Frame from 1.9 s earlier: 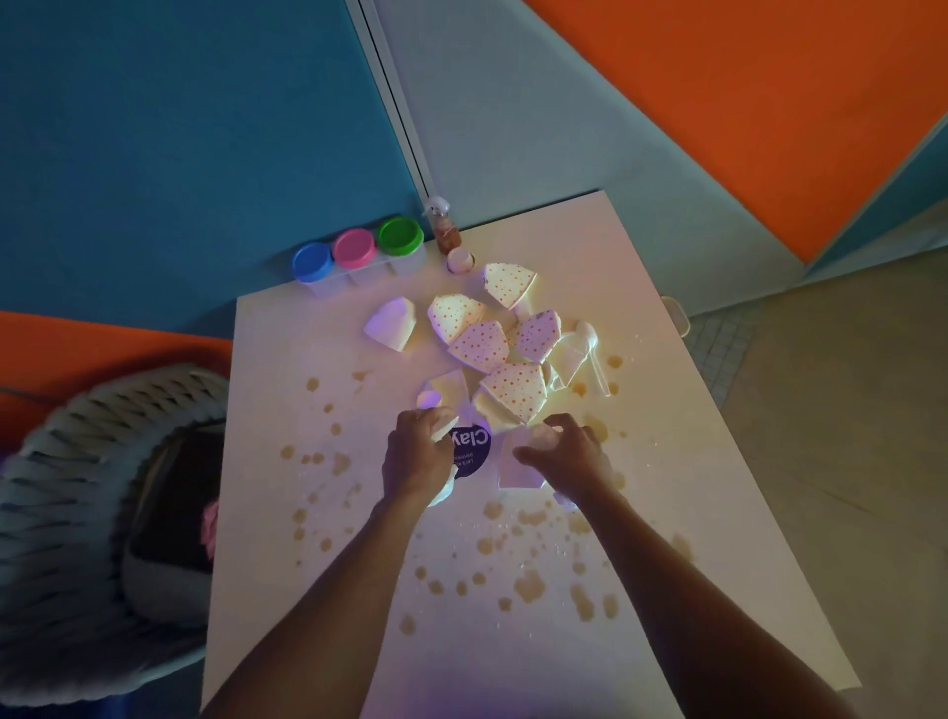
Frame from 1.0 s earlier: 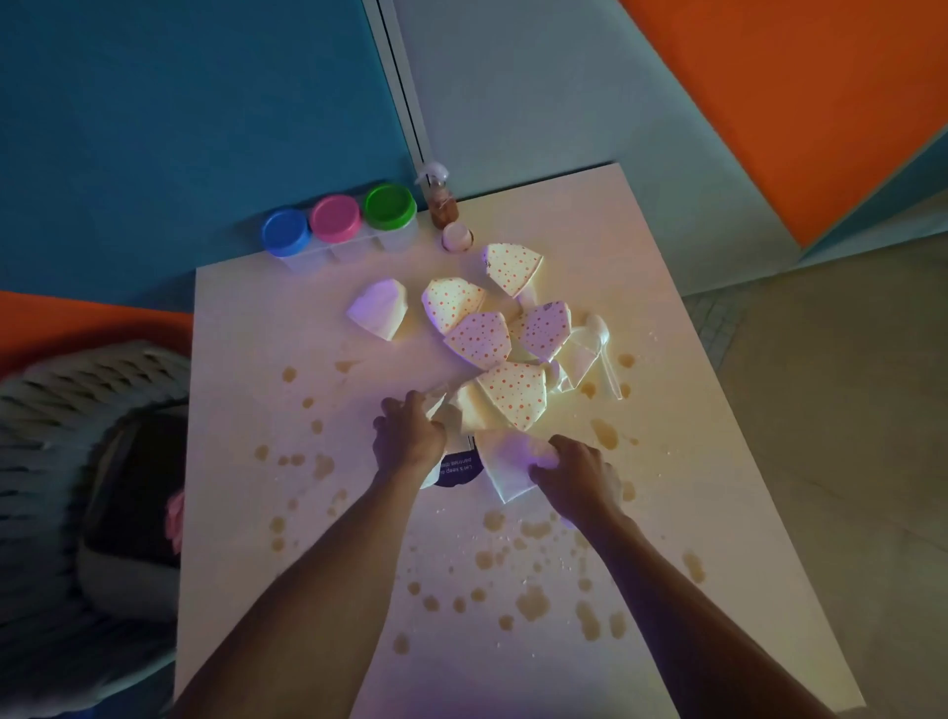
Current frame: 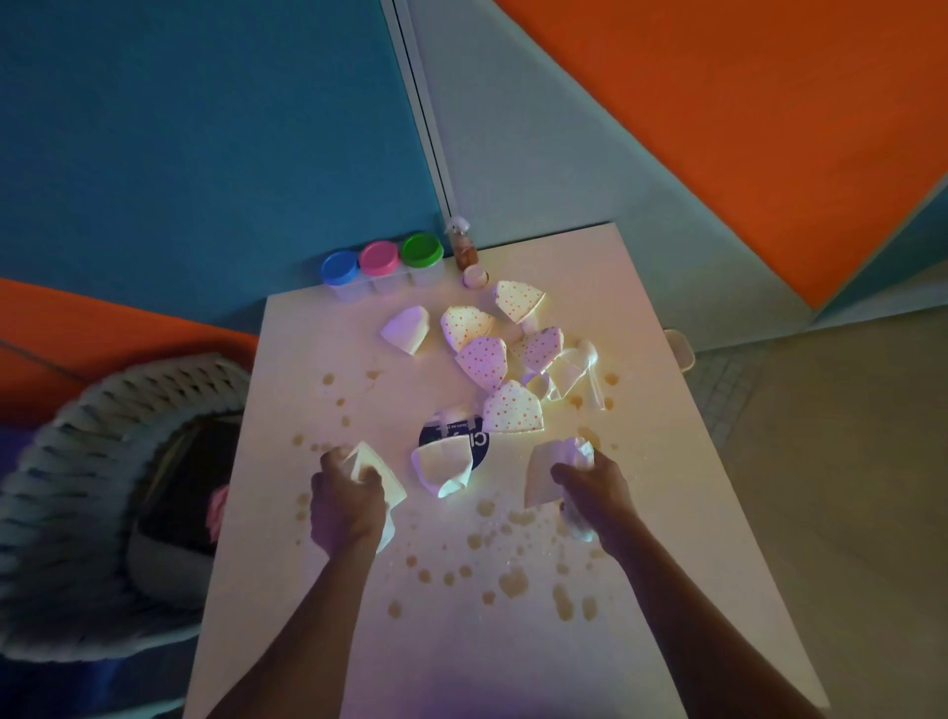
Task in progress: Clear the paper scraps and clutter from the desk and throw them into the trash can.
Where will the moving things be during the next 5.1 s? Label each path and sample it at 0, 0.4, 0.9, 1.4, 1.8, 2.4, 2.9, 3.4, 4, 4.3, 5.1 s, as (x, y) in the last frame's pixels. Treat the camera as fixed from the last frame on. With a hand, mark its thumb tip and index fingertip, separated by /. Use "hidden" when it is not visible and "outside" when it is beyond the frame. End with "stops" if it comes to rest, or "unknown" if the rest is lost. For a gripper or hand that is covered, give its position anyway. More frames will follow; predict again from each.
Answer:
white paper cup scrap with crumpled tissue: (557, 470) (548, 542) (628, 642) (921, 640) outside outside outside (932, 197) (824, 220) (756, 269) (666, 339)
white paper cup scrap bunch: (376, 482) (415, 539) (545, 624) (810, 587) outside outside outside (890, 204) (774, 230) (714, 283) (657, 337)
left hand: (368, 470)/(346, 453) (422, 494)/(403, 488) (546, 529)/(520, 511) (717, 497)/(673, 486) (855, 469)/(801, 466) (857, 377)/(812, 384) (821, 317)/(788, 331) (771, 266)/(759, 278) (712, 290)/(705, 294) (678, 326)/(669, 330) (642, 347)/(625, 349)
right hand: (557, 477)/(562, 468) (555, 525)/(570, 513) (616, 585)/(635, 545) (789, 582)/(776, 564) (944, 563)/(918, 534) outside/(926, 428) (888, 363)/(879, 351) (836, 281)/(824, 278) (771, 295)/(764, 289) (723, 323)/(719, 320) (649, 363)/(650, 353)

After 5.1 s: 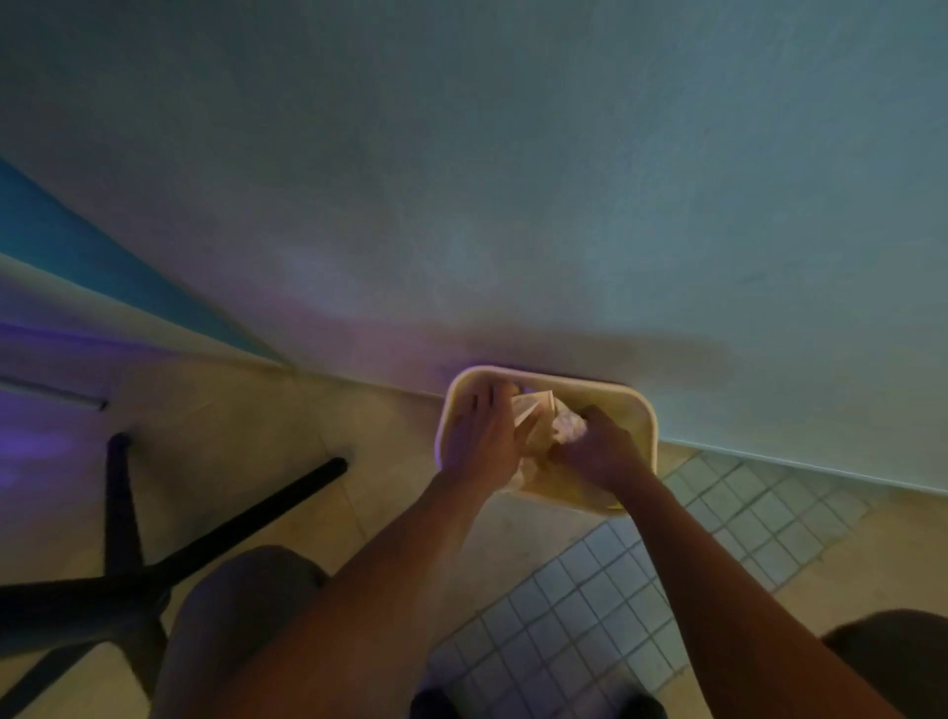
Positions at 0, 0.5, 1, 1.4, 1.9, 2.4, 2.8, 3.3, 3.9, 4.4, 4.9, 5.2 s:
left hand: (538, 408)/(508, 397) (541, 432)/(507, 405) (538, 451)/(516, 388) (517, 451)/(495, 366) unknown
right hand: (548, 452)/(572, 424) (535, 458)/(571, 418) (550, 469)/(577, 403) (582, 487)/(596, 394) unknown

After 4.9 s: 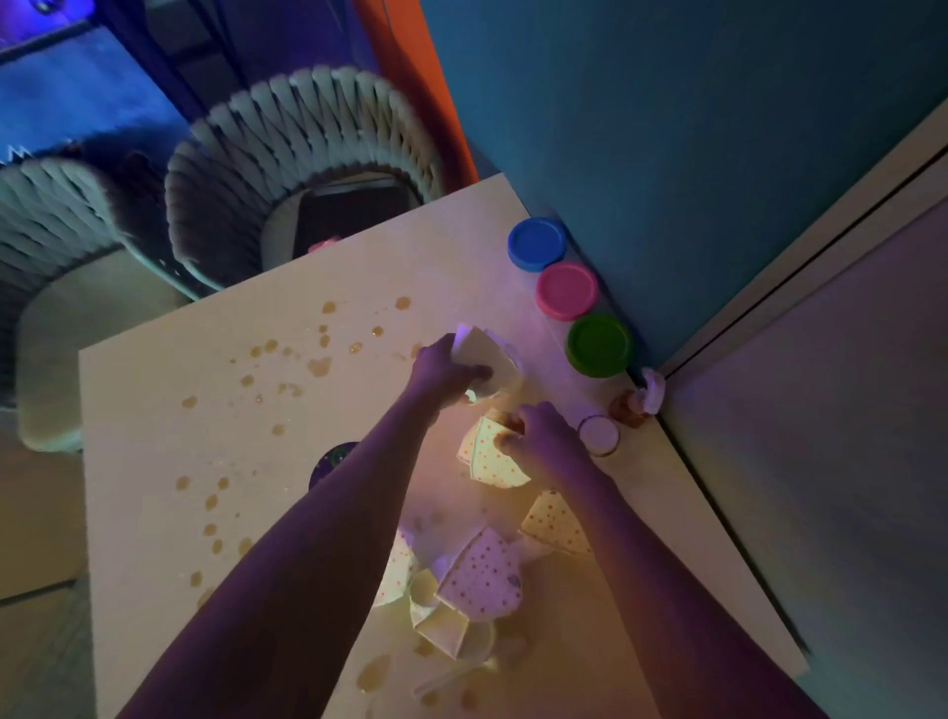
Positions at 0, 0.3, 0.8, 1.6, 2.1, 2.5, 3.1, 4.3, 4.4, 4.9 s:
curved white paper cup scrap: (483, 360) (491, 359) (454, 368) (409, 507) outside outside outside (670, 664) (671, 664) (669, 683)
white paper cup scrap: (498, 353) (506, 344) (472, 353) (441, 464) (643, 667) outside outside hidden hidden hidden
polka-dot paper cup scrap: (498, 455) (500, 456) (498, 461) (511, 541) outside outside outside (676, 713) (674, 712) outside
polka-dot paper cup scrap: (476, 442) (476, 442) (485, 424) (540, 479) outside outside outside (688, 691) (688, 691) outside
left hand: (489, 379)/(471, 349) (511, 371)/(484, 350) (468, 372)/(450, 359) (424, 502)/(413, 490) outside/(606, 679) outside outside (650, 646)/(668, 619) (649, 646)/(670, 619) (650, 670)/(674, 639)
right hand: (497, 439)/(505, 430) (497, 442)/(521, 407) (492, 439)/(508, 400) (528, 491)/(560, 454) outside outside outside (674, 676)/(691, 668) (676, 676)/(693, 670) (686, 706)/(715, 700)

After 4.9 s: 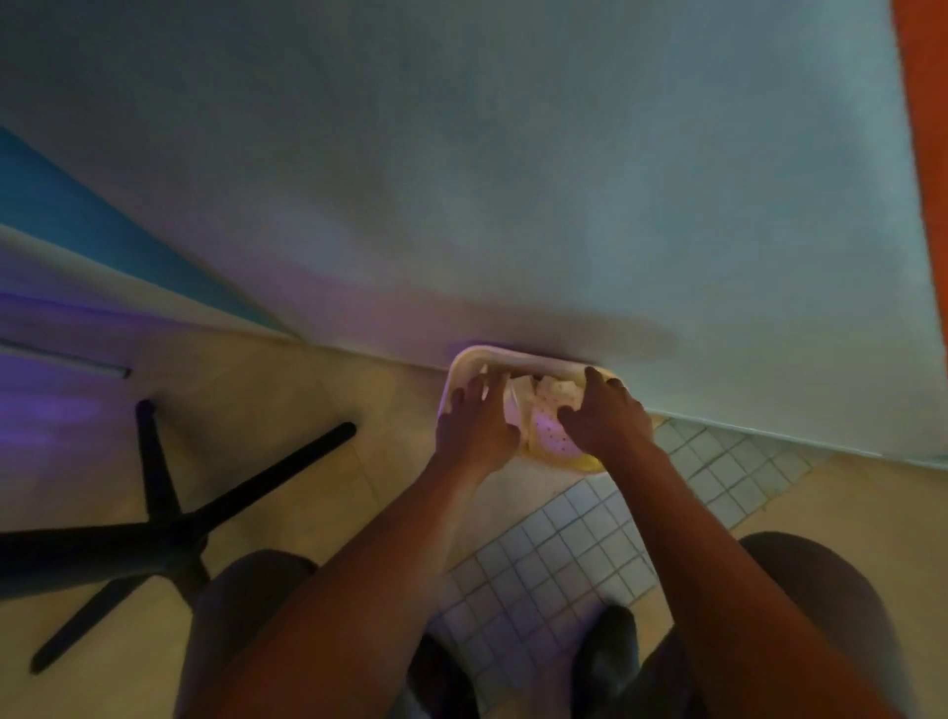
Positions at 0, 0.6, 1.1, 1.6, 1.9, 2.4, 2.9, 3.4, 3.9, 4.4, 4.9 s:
left hand: (509, 427)/(500, 369) (496, 546)/(461, 417) unknown
right hand: (565, 410)/(588, 373) (531, 468)/(553, 385) unknown

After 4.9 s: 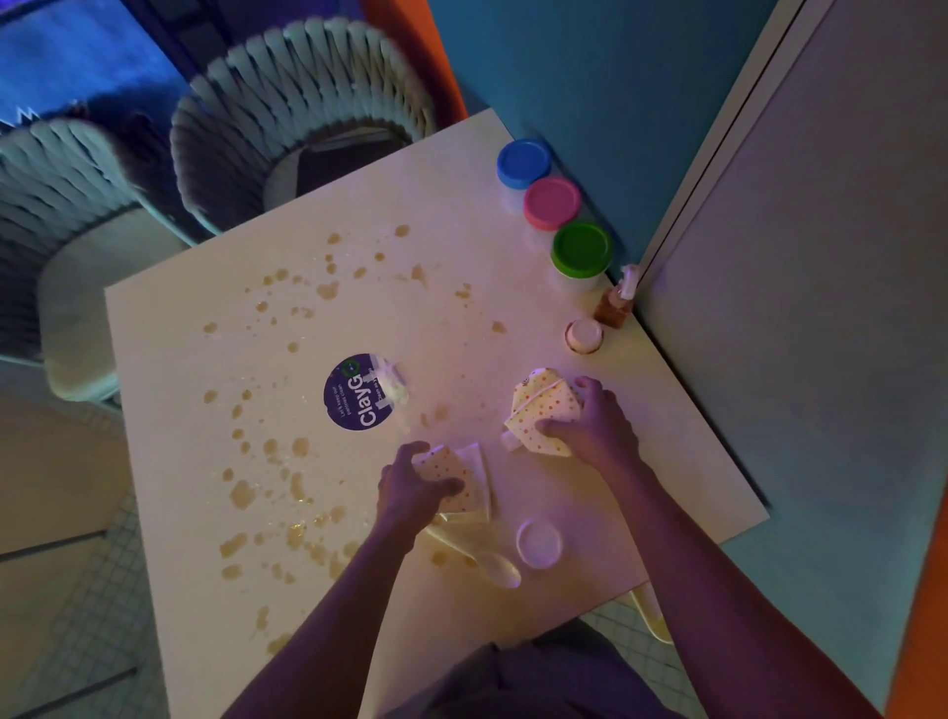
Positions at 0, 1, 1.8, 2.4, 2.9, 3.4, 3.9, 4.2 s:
polka-dot paper cup scrap: (444, 479) (448, 465) (537, 441) (558, 452) (563, 451) (609, 498) (618, 539) (646, 568)
polka-dot paper cup scrap: (544, 420) (588, 431) (616, 534) (604, 557) (642, 596) outside outside outside
polka-dot paper cup scrap: (542, 388) (587, 387) (637, 486) (637, 510) (675, 550) (761, 661) outside outside
white paper cup scrap: (472, 483) (473, 457) (547, 458) (559, 469) (562, 469) (602, 506) (608, 532) (626, 562)
left hand: (464, 487)/(431, 447) (464, 476)/(453, 454) (540, 465)/(536, 426) (547, 449)/(545, 416) (556, 442)/(554, 418) (596, 494)/(597, 457) (602, 537)/(596, 494) (624, 563)/(614, 514)
right hand: (536, 425)/(577, 383) (580, 428)/(587, 412) (606, 522)/(623, 513) (601, 539)/(620, 532) (634, 574)/(650, 569) (718, 682)/(727, 670) outside outside

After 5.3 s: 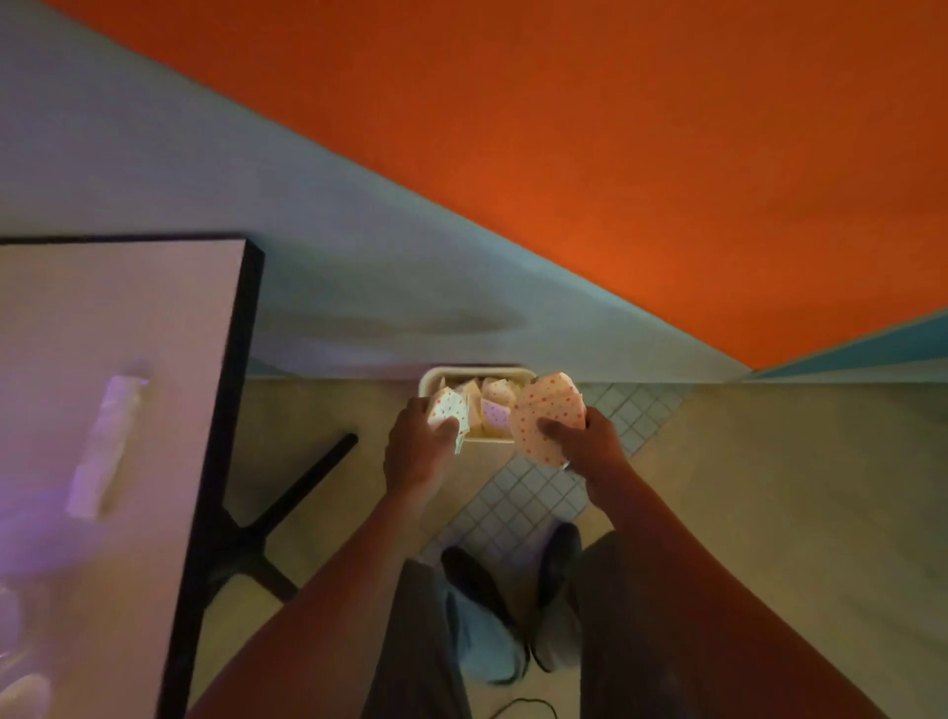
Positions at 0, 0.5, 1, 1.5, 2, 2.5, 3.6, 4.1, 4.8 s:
polka-dot paper cup scrap: (449, 414) (469, 399) (477, 400) (463, 407) (463, 407) hidden hidden hidden hidden
polka-dot paper cup scrap: (547, 426) (499, 411) (494, 399) (494, 404) (494, 404) hidden hidden hidden hidden
polka-dot paper cup scrap: (554, 390) (501, 381) (497, 383) (496, 389) hidden hidden hidden hidden hidden
white plastic spoon: (21, 698) (21, 698) (21, 698) (21, 698) (21, 698) (21, 698) (39, 715) hidden hidden
small clear plastic cup: (35, 611) (35, 611) (35, 611) (35, 611) (35, 611) (35, 611) (35, 611) (35, 611) (25, 565)
white paper sachet: (107, 446) (107, 446) (107, 446) (107, 446) (107, 446) (107, 446) (77, 461) (69, 486) outside
left hand: (454, 420)/(435, 408) (469, 410)/(451, 391) (485, 398)/(464, 387) (479, 415)/(456, 380) (459, 434)/(429, 394) (270, 539)/(223, 473) outside outside (39, 553)/outside
right hand: (539, 423)/(558, 414) (494, 404)/(514, 391) (497, 402)/(512, 390) (506, 405)/(517, 369) (497, 422)/(499, 399) (328, 463)/(326, 421) (122, 500)/(67, 473) (145, 502)/(116, 477) outside

